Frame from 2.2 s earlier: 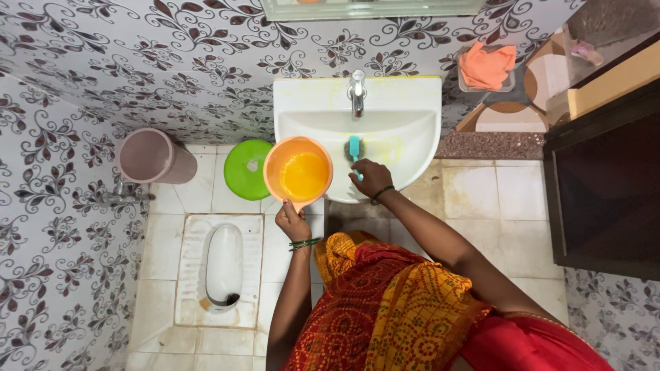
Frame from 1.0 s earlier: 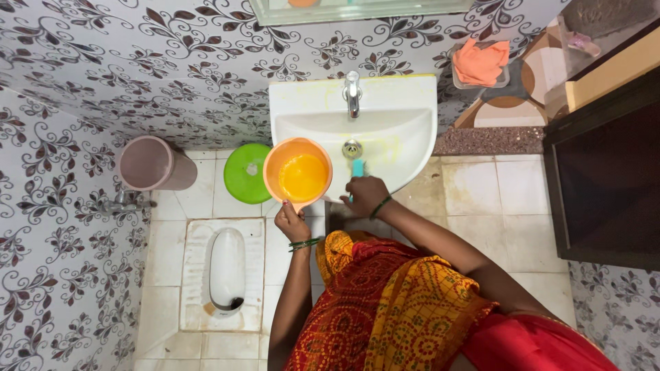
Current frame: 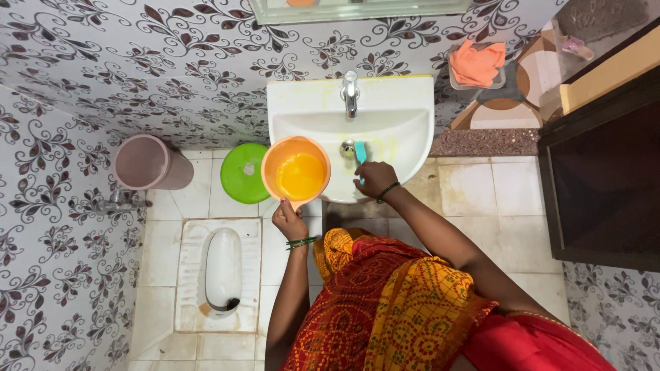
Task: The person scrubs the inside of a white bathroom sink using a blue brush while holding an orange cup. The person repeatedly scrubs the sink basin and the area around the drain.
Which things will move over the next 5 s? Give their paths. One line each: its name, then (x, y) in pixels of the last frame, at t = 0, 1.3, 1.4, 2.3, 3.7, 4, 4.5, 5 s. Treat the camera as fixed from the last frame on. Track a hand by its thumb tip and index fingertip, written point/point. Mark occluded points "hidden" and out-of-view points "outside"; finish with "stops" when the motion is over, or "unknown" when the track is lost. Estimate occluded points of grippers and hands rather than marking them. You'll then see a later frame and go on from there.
blue scrub brush: (362, 158) (356, 186) (358, 183) (362, 175) (349, 160) (348, 180) (352, 176) (352, 168)
right hand: (354, 182)/(357, 177) (361, 195)/(363, 191) (362, 191)/(366, 189) (355, 192)/(362, 190) (347, 181)/(351, 175) (355, 190)/(357, 187) (355, 185)/(358, 182) (349, 187)/(353, 181)

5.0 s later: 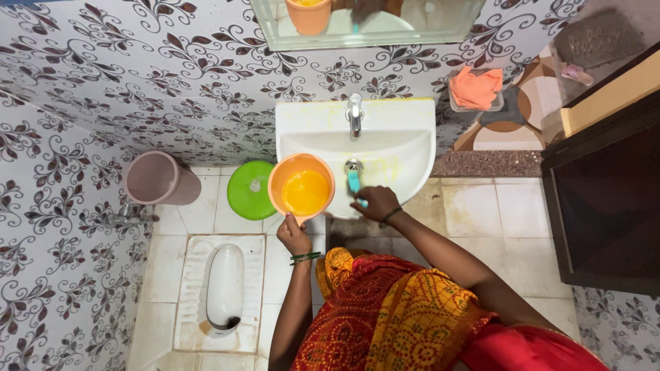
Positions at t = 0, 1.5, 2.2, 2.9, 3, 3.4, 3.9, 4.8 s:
blue scrub brush: (355, 185) (384, 170) (378, 187) (339, 193) (336, 167) (351, 196) (344, 175) (360, 187)
right hand: (351, 204)/(355, 199) (376, 194)/(381, 190) (376, 204)/(380, 201) (342, 204)/(341, 196) (340, 187)/(340, 178) (359, 210)/(359, 204) (346, 202)/(342, 197) (348, 205)/(359, 208)

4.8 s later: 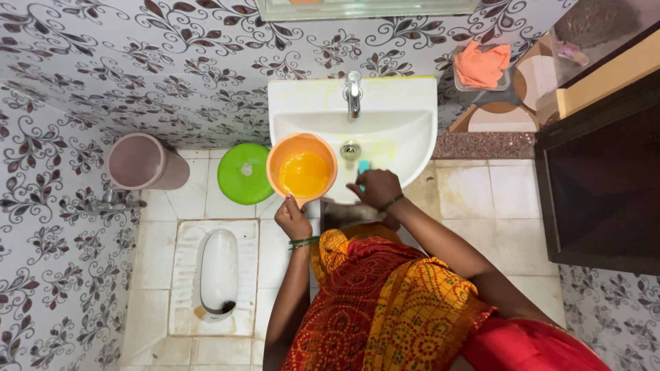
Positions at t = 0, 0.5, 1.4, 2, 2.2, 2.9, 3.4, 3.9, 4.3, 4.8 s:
blue scrub brush: (363, 171) (366, 162) (363, 165) (361, 159) (351, 184) (350, 186) (348, 187) (346, 186) (354, 179) (357, 172)
right hand: (350, 191)/(361, 193) (354, 176)/(363, 179) (357, 182)/(360, 181) (354, 178)/(359, 177) (352, 197)/(357, 196) (351, 199)/(356, 198) (350, 205)/(354, 202) (348, 202)/(352, 199) (349, 195)/(354, 193) (352, 191)/(356, 188)

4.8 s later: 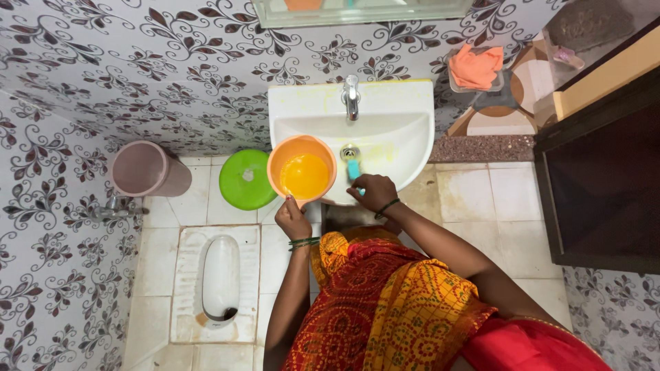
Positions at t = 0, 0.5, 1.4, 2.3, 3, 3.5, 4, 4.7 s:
blue scrub brush: (355, 173) (355, 164) (344, 168) (355, 190) (367, 184) (370, 179) (371, 181) (374, 170)
right hand: (349, 192)/(354, 189) (349, 183)/(354, 181) (338, 190)/(343, 186) (352, 212)/(359, 209) (350, 211)/(362, 210) (350, 200)/(366, 203) (353, 202)/(365, 204) (356, 187)/(366, 189)

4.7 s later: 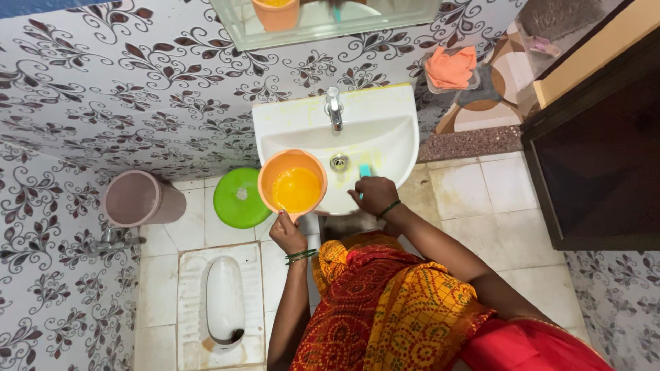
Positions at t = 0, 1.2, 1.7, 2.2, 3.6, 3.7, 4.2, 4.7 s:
blue scrub brush: (365, 175) (353, 169) (347, 168) (332, 174) (362, 182) (362, 172) (368, 174) (371, 178)
right hand: (349, 194)/(359, 194) (346, 197)/(352, 192) (342, 191)/(348, 189) (331, 188)/(335, 185) (352, 204)/(362, 204) (354, 195)/(360, 192) (357, 195)/(366, 194) (359, 200)/(368, 199)

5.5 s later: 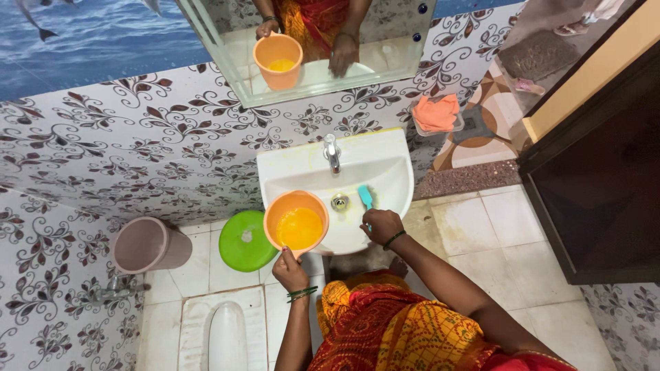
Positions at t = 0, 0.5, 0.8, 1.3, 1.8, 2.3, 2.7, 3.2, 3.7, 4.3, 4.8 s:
orange plastic cup: (296, 222) (296, 221) (296, 221) (296, 222) (295, 223) (294, 222) (293, 222) (296, 222) (302, 221) (307, 219) (320, 222)
blue scrub brush: (367, 202) (366, 193) (365, 219) (365, 222) (359, 227) (357, 224) (363, 199) (373, 206) (375, 216) (372, 203) (370, 220)
left hand: (283, 247)/(298, 264) (283, 247)/(297, 264) (283, 247)/(298, 263) (282, 248)/(295, 264) (281, 251)/(296, 264) (280, 249)/(296, 263) (280, 248)/(297, 259) (283, 250)/(299, 257) (289, 247)/(304, 258) (296, 244)/(310, 258) (301, 245)/(315, 251)
right hand: (361, 227)/(367, 225) (361, 225)/(366, 221) (356, 240)/(365, 239) (359, 246)/(367, 245) (354, 253)/(361, 250) (352, 248)/(359, 244) (355, 224)/(362, 221) (367, 228)/(373, 226) (367, 240)/(376, 238) (366, 222)/(371, 220) (366, 239)/(370, 237)

